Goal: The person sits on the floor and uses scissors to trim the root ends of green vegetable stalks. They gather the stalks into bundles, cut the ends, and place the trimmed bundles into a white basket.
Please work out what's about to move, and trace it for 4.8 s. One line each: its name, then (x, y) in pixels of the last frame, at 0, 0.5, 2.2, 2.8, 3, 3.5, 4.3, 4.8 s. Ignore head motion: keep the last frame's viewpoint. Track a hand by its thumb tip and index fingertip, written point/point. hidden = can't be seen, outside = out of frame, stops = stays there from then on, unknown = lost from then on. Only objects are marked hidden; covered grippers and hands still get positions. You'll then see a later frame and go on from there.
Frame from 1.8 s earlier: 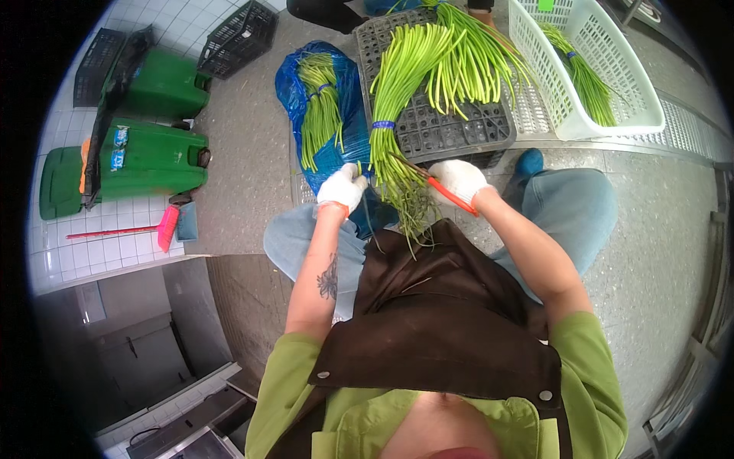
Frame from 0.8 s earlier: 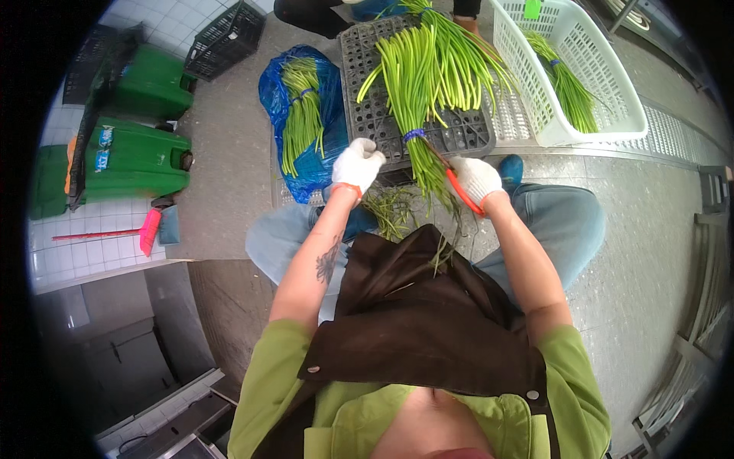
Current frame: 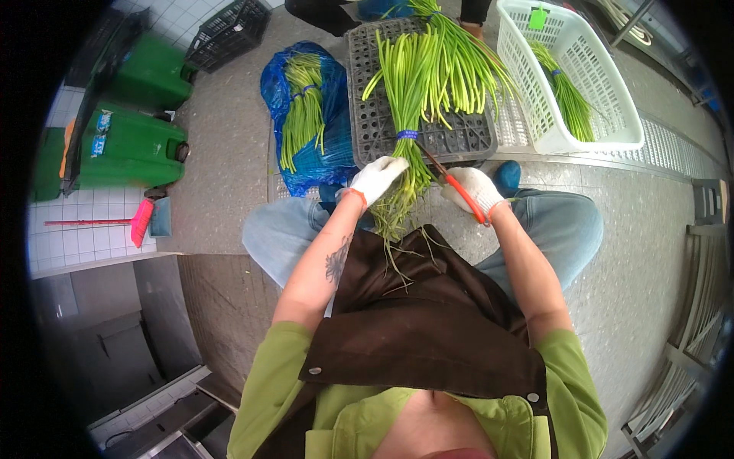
orange-handled scissors: (450, 179) (445, 184) (441, 194) (426, 185) (434, 189) (422, 189) (437, 205) (434, 200)
left hand: (404, 164)/(396, 165) (410, 158)/(401, 162) (395, 156)/(395, 167) (364, 176)/(362, 183) (347, 164)/(344, 177) (348, 176)/(344, 190) (379, 181)/(374, 179) (365, 188)/(362, 179)
right hand: (445, 191)/(448, 184) (445, 190)/(447, 184) (440, 194)/(445, 197) (427, 186)/(432, 189) (432, 203)/(434, 201) (419, 201)/(423, 200) (434, 219)/(432, 214) (430, 209)/(433, 209)

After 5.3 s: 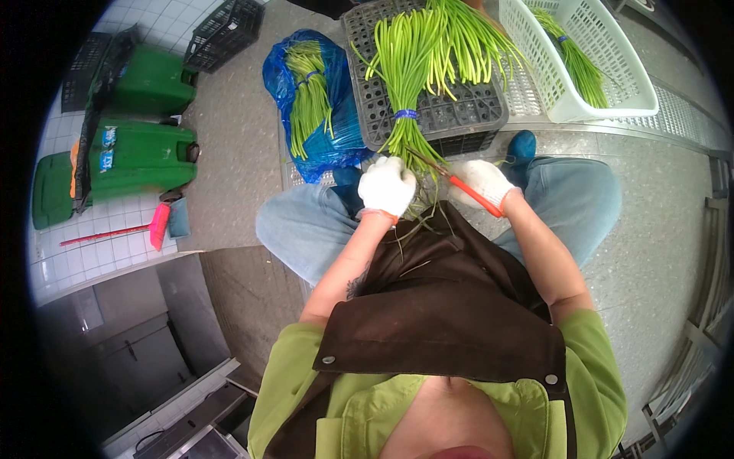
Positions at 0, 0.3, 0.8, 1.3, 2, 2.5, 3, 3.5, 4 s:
orange-handled scissors: (453, 179) (444, 179) (445, 181) (457, 181) (474, 190) (457, 200) (468, 191) (458, 198) (467, 187)
left hand: (408, 171)/(399, 170) (386, 163)/(388, 164) (391, 163)/(393, 164) (415, 181)/(395, 191) (383, 185)/(385, 197) (370, 185)/(362, 176) (421, 185)/(409, 184) (399, 173)/(400, 180) (393, 184)/(385, 179)
right hand: (451, 188)/(454, 186) (444, 192)/(446, 188) (441, 193)/(445, 191) (454, 188)/(458, 183) (471, 201)/(468, 195) (452, 206)/(453, 203) (464, 201)/(464, 197) (455, 209)/(452, 208) (457, 197)/(462, 195)

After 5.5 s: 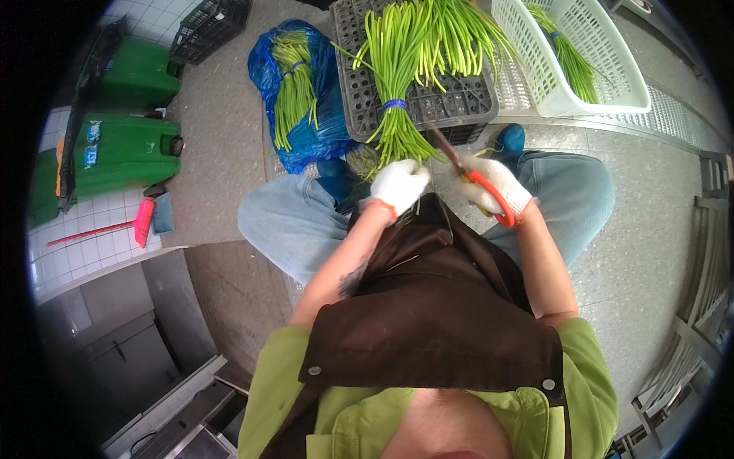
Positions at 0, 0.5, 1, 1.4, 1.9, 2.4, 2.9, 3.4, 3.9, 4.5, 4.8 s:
orange-handled scissors: (471, 174) (431, 180) (451, 188) (446, 197) (442, 198) (432, 196) (461, 198) (483, 156) (479, 160) (485, 194) (425, 221)
left hand: (424, 171)/(416, 178) (374, 169)/(378, 180) (410, 188)/(392, 196) (384, 184)/(390, 193) (391, 188)/(386, 195) (388, 190)/(384, 198) (353, 148)/(337, 138) (392, 118)/(404, 101) (393, 157)/(394, 167) (374, 205)/(387, 198) (352, 224)/(367, 224)
right hand: (458, 190)/(457, 178) (421, 194)/(427, 194) (445, 201)/(441, 193) (442, 212)/(444, 205) (437, 213)/(440, 207) (427, 209)/(433, 212) (454, 214)/(450, 206) (469, 164)/(464, 156) (466, 169)/(463, 160) (465, 203)/(459, 187) (417, 238)/(411, 221)

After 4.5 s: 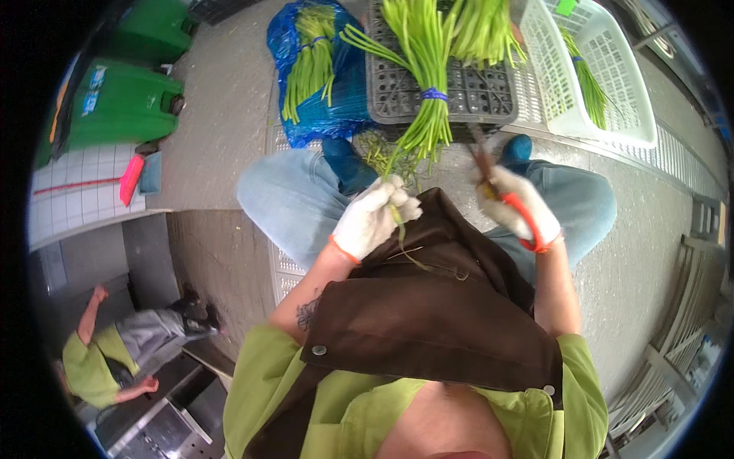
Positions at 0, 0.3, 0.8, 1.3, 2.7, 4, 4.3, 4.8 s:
orange-handled scissors: (500, 193) (435, 211) (450, 190) (458, 175) (481, 164) (487, 162) (508, 108) (552, 126)
banded bundle of green stalks: (431, 73) (431, 73) (431, 73) (431, 73) (431, 73) (420, 77) (412, 71) (442, 38)
left hand: (388, 187)/(401, 182) (362, 203)/(377, 206) (370, 155)/(370, 158) (398, 162)/(397, 166) (374, 148)/(371, 120) (418, 115)/(396, 101) (443, 98)/(406, 84) (466, 36)/(475, 41)
right hand: (481, 199)/(475, 183) (425, 227)/(419, 209) (436, 200)/(436, 192) (446, 182)/(454, 186) (464, 170)/(462, 168) (471, 168)/(471, 164) (501, 119)/(504, 110) (536, 118)/(542, 102)

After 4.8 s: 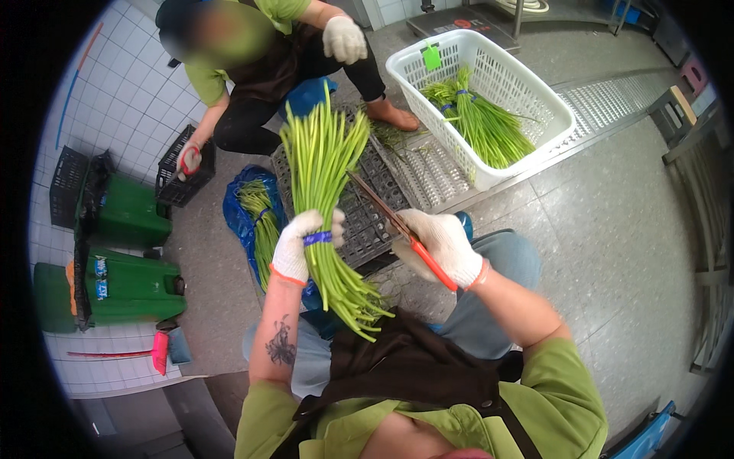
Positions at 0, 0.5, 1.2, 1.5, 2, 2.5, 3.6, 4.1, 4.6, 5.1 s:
orange-handled scissors: (415, 243) (453, 249) (500, 110) (490, 148) (523, 105) (522, 78) (360, 219) (363, 216) (365, 198) (371, 190)
banded bundle of green stalks: (318, 209) (474, 115) (474, 129) (480, 127) (502, 107) (497, 80) (485, 113) stops
left hand: (318, 213)/(335, 203) (399, 134)/(398, 133) (281, 268)/(283, 264) (291, 263)/(294, 260) (301, 248)/(305, 246) (309, 247)/(313, 245) (281, 258)/(275, 261) (236, 210)/(206, 221) (263, 245)/(253, 248) (284, 202)/(284, 200)
right hand: (398, 247)/(395, 230) (424, 237)/(421, 220) (488, 120)/(498, 109) (481, 147)/(495, 149) (520, 105)/(531, 101) (522, 76)/(525, 67) (359, 231)/(356, 213) (363, 230)/(360, 206) (362, 215)/(360, 189) (367, 211)/(368, 181)

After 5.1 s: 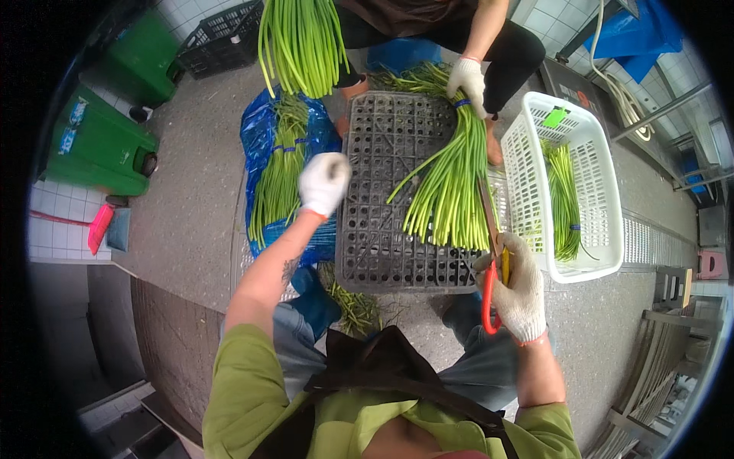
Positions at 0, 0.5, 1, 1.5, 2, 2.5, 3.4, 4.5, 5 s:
orange-handled scissors: (494, 258) (555, 260) (559, 279) (558, 262) (618, 273) (516, 271) (441, 331) (427, 338) (428, 327)
banded bundle of green stalks: (458, 161) (458, 161) (453, 188) (471, 180) (559, 172) (438, 234) (428, 266) stops
left hand: (344, 164)/(343, 161) (485, 136)/(514, 148) (486, 161)/(492, 167) (481, 142)/(488, 144) (518, 140)/(513, 105) (425, 272)/(397, 227) (378, 311)/(371, 304) (370, 312)/(365, 293) (371, 312)/(368, 321)
right hand: (479, 278)/(492, 243) (537, 267)/(550, 237) (548, 284)/(554, 253) (548, 272)/(554, 244) (609, 268)/(626, 262) (513, 281)/(524, 262) (425, 340)/(428, 321) (411, 346)/(417, 340) (413, 331)/(420, 322)

